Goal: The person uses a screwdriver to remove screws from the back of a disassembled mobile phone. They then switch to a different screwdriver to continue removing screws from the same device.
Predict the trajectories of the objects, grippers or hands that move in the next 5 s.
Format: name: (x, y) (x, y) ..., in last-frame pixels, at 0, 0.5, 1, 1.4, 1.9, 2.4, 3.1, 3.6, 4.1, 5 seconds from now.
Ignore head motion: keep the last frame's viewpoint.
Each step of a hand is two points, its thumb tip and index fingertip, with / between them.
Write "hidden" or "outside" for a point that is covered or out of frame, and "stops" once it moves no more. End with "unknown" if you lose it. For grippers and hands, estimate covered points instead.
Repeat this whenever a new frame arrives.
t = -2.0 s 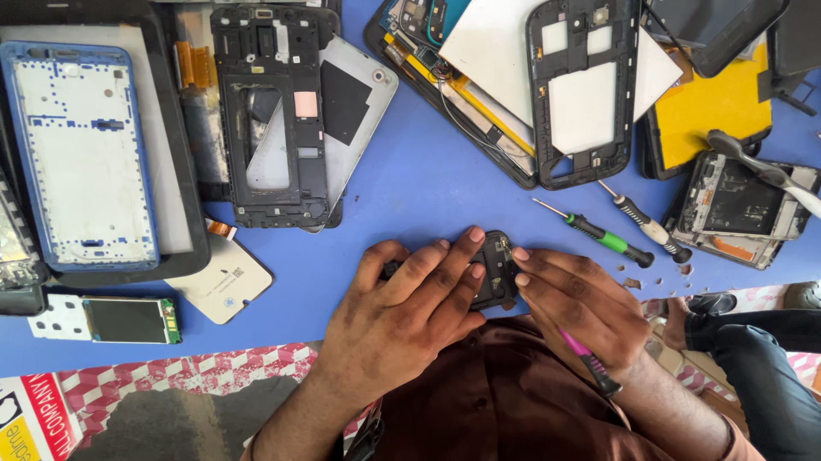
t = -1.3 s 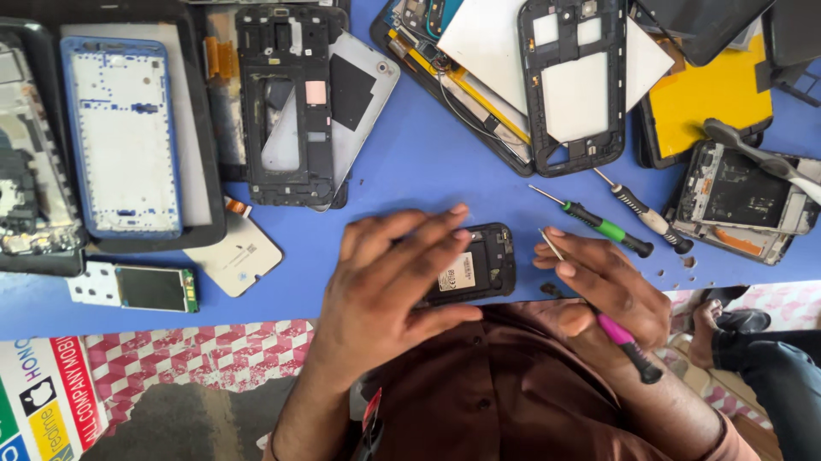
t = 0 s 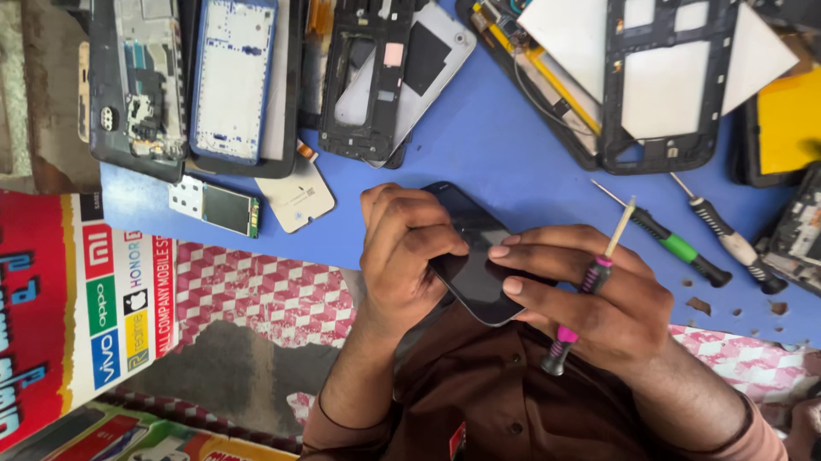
black opened smartphone: (472, 254) (472, 244) (500, 257) (528, 267) (521, 277) (490, 259) (474, 237) stops
pink and black screwdriver: (589, 288) (599, 294) (624, 285) (645, 281) (629, 282) (679, 269) (577, 262) (572, 261) (549, 265) (563, 262)
left hand: (482, 250)/(458, 239) (481, 240)/(464, 237) (513, 297)/(507, 238) (548, 285)/(532, 229) (538, 277)/(519, 225) (487, 233)/(470, 228) (494, 220)/(489, 174) (495, 219)/(491, 174) (498, 218)/(499, 168) (499, 219)/(501, 172)
right hand: (505, 319)/(513, 277) (513, 305)/(516, 279) (551, 303)/(565, 267) (603, 289)/(601, 253) (599, 278)/(589, 254) (724, 337)/(625, 257) (552, 246)/(576, 234) (548, 237)/(564, 229) (540, 238)/(546, 231) (546, 238)/(560, 235)

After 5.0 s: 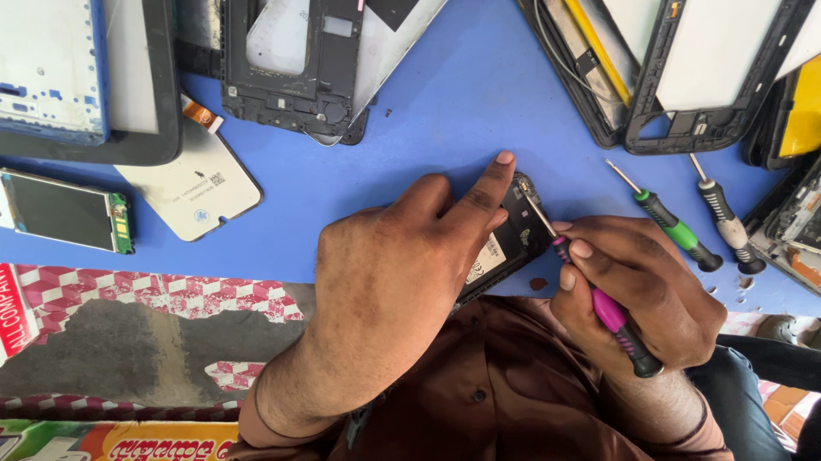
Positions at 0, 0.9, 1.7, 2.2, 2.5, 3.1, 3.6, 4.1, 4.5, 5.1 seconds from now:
pink and black screwdriver: (589, 282) (591, 285) (564, 295) (596, 277) (611, 272) (600, 282) (602, 276) (618, 268) (590, 291) (580, 290)
right hand: (563, 247)/(585, 247) (567, 250)/(590, 250) (544, 253)/(556, 252) (555, 250)/(583, 241) (577, 247)/(604, 238) (565, 247)/(591, 249) (564, 249)/(592, 249) (590, 251)/(605, 244) (569, 255)/(587, 254) (558, 254)/(574, 252)

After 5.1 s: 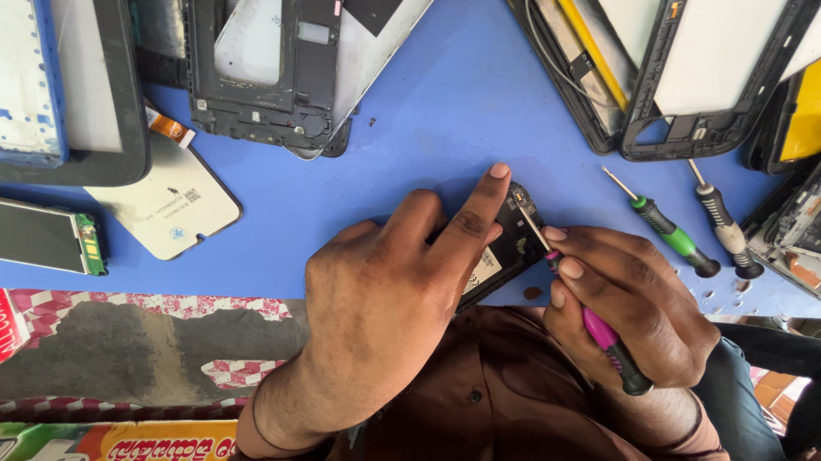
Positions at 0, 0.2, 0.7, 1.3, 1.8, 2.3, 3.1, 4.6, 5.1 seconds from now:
black opened smartphone: (472, 257) (473, 256) (477, 253) (481, 251) (481, 253) (481, 254) (485, 253) (500, 280) (520, 321)
pink and black screwdriver: (579, 297) (575, 297) (553, 299) (548, 293) (538, 293) (525, 294) (527, 292) (661, 349) (769, 377)
left hand: (495, 239)/(499, 167) (496, 238)/(500, 166) (499, 234)/(502, 163) (499, 229)/(498, 162) (495, 229)/(496, 159) (488, 229)/(489, 160) (485, 233)/(491, 159) (500, 251)/(467, 225) (464, 251)/(463, 208)
right hand: (556, 258)/(573, 257) (552, 261)/(568, 257) (539, 263)/(553, 260) (528, 252)/(542, 251) (525, 249)/(537, 248) (519, 246)/(530, 254) (518, 247)/(529, 256) (663, 401)/(649, 307) (782, 460)/(731, 337)

